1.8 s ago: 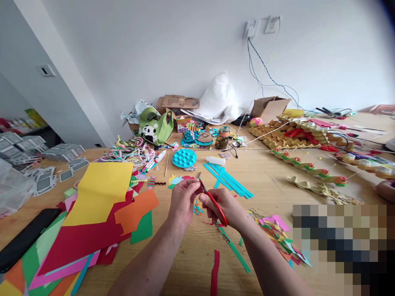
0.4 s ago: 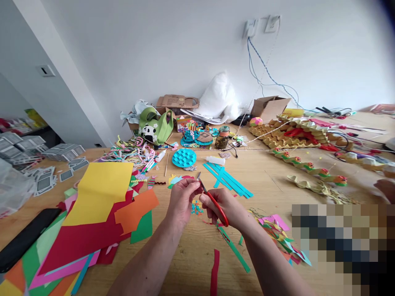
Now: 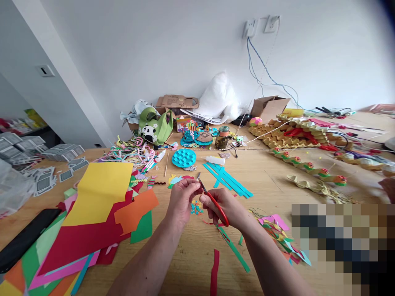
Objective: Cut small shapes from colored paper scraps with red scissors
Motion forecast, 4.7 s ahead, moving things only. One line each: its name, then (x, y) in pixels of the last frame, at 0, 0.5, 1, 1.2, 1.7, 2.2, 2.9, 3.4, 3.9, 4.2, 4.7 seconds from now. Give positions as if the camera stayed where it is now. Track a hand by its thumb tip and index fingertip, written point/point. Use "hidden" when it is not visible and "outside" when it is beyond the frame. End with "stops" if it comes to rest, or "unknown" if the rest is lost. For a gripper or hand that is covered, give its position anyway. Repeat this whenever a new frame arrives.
red scissors: (213, 200) (214, 200) (214, 200) (214, 200) (214, 200) (214, 199) (214, 199) (242, 189) (243, 190) (246, 189) (238, 193)
short red paper strip: hidden hidden hidden hidden hidden hidden hidden hidden hidden (224, 220) (214, 179)
left hand: (201, 184)/(199, 185) (202, 184)/(200, 185) (202, 185)/(200, 185) (201, 184)/(199, 184) (201, 185)/(199, 185) (200, 182)/(200, 185) (201, 184)/(199, 184) (184, 219)/(183, 221) (219, 225)/(221, 226) (218, 221)/(224, 225) (217, 184)/(213, 182)
right hand: (197, 198)/(206, 209) (197, 197)/(206, 208) (197, 200)/(207, 209) (197, 200)/(207, 209) (198, 202)/(206, 210) (198, 199)/(207, 209) (197, 199)/(208, 210) (222, 184)/(230, 197) (224, 184)/(231, 199) (226, 185)/(235, 199) (216, 192)/(222, 189)

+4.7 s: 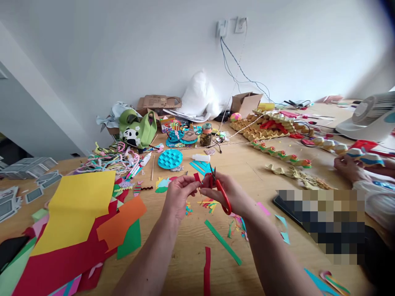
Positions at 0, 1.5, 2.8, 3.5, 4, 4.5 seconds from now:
red scissors: (220, 190) (202, 195) (204, 195) stops
short red paper strip: (197, 178) (185, 175) (185, 177) stops
left hand: (201, 184)/(197, 182) (188, 178)/(186, 179) (190, 179)/(190, 182) (192, 181)/(191, 184) stops
right hand: (200, 191)/(206, 188) (186, 195)/(196, 205) (188, 193)/(197, 205) (188, 196)/(198, 206) stops

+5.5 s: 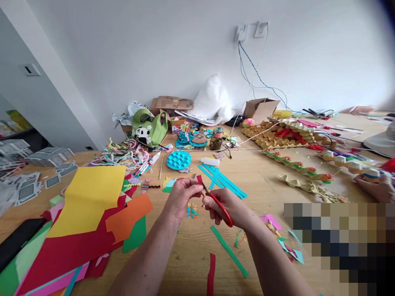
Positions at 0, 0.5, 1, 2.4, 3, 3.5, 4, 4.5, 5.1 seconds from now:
short red paper strip: (199, 181) (200, 181) (201, 181) (204, 183) (205, 185) (206, 188) (205, 181) stops
right hand: (199, 200)/(208, 210) (200, 201)/(207, 209) (199, 202)/(208, 209) (200, 203)/(210, 211) (200, 206)/(212, 212) (201, 208)/(213, 214) (203, 192)/(205, 208) (202, 188)/(204, 204) (195, 195)/(203, 206)

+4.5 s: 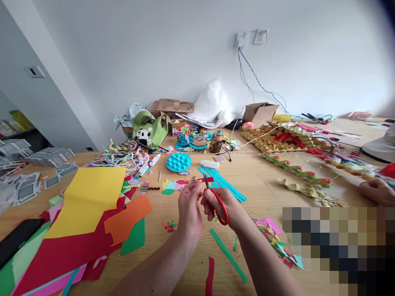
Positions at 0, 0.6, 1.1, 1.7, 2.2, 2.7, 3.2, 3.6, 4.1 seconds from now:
right hand: (202, 190)/(203, 206) (195, 197)/(202, 209) (199, 197)/(206, 212) stops

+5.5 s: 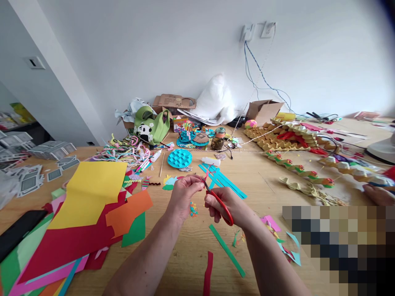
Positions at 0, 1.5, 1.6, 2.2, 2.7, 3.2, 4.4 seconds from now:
short red paper strip: (204, 180) (203, 185) (202, 186) (202, 188) (202, 188) (201, 189) (197, 184)
left hand: (204, 184)/(203, 184) (204, 184)/(203, 185) (204, 185)/(203, 186) (204, 185)/(202, 184) (205, 183)/(202, 183) (205, 183)/(203, 183) (199, 178)/(197, 179)

